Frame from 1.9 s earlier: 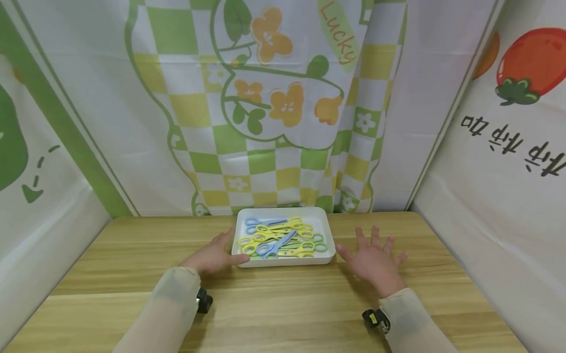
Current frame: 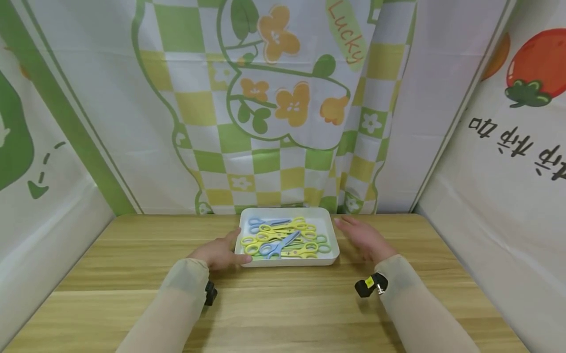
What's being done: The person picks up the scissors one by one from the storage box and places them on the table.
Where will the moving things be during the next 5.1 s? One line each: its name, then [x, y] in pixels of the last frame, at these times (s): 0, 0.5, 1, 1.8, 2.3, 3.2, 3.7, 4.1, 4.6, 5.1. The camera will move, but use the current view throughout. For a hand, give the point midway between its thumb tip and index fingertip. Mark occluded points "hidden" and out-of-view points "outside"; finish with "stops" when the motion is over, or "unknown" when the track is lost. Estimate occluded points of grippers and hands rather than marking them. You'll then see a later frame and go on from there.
yellow scissors: [301, 252] [301, 252] [301, 252] [301, 252] [303, 252] [309, 249] [310, 243] [312, 239] [313, 234] [316, 232]
right hand: [329, 216] [318, 220] [312, 230] [309, 242] [313, 243] [323, 240] stops

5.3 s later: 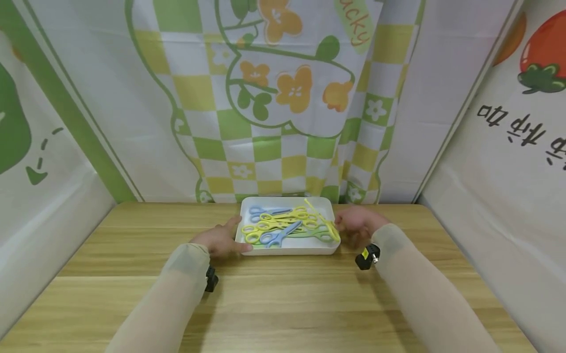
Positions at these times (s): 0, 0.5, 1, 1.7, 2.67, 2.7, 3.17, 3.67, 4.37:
yellow scissors: [323, 220] [331, 221] [350, 227] [375, 239] [388, 255] [389, 255] [387, 263] [386, 272] [384, 268]
right hand: [327, 228] [329, 229] [348, 238] [375, 248] [398, 259] [398, 259] unknown

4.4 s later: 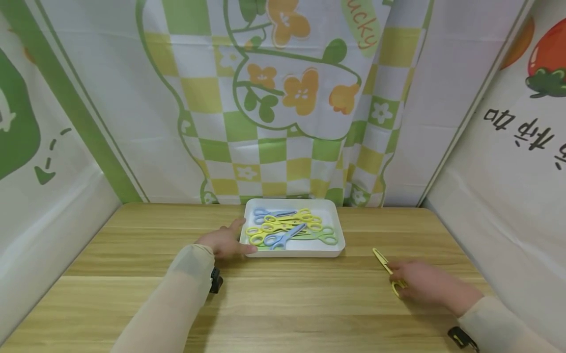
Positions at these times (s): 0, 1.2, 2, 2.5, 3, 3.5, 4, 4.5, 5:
yellow scissors: [390, 272] [420, 266] stops
right hand: [385, 289] [412, 279] [411, 277] [403, 265] [369, 244] [343, 236] [332, 225] [327, 220] [320, 233]

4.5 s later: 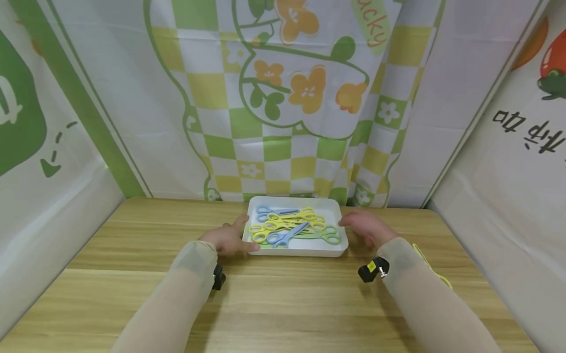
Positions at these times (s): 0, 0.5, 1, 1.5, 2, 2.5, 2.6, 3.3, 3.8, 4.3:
green scissors: [317, 234] [318, 234] [317, 241] [316, 241] [317, 242] [319, 242] [319, 242] [324, 237] [325, 232] [333, 228]
right hand: [331, 219] [323, 233] [324, 236] [327, 237] [330, 238] [330, 237] [331, 237] [334, 236] [334, 233] [338, 232]

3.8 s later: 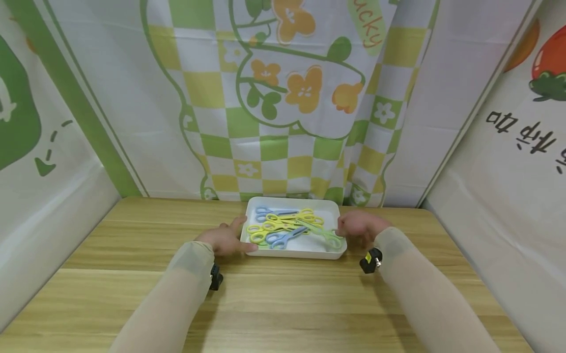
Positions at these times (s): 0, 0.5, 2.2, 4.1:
green scissors: [321, 231] [329, 227] [380, 216] [380, 260]
right hand: [330, 232] [334, 231] [383, 230] [377, 258]

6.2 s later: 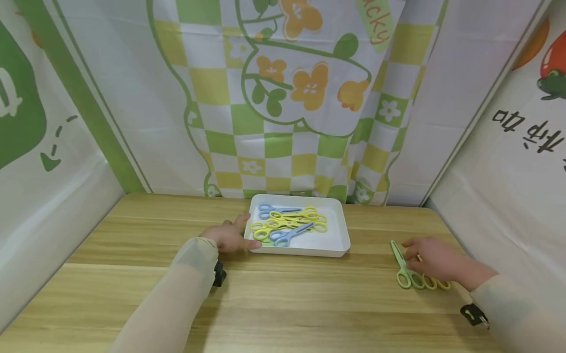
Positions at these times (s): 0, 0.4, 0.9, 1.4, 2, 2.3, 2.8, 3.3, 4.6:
blue scissors: [291, 234] [291, 234] [291, 234] [288, 233] [306, 233] [303, 234] [305, 235] [302, 236] [297, 236]
right hand: [392, 262] [365, 230] [296, 229] [274, 240] [288, 241] [295, 238] [302, 228] [295, 232] [300, 239]

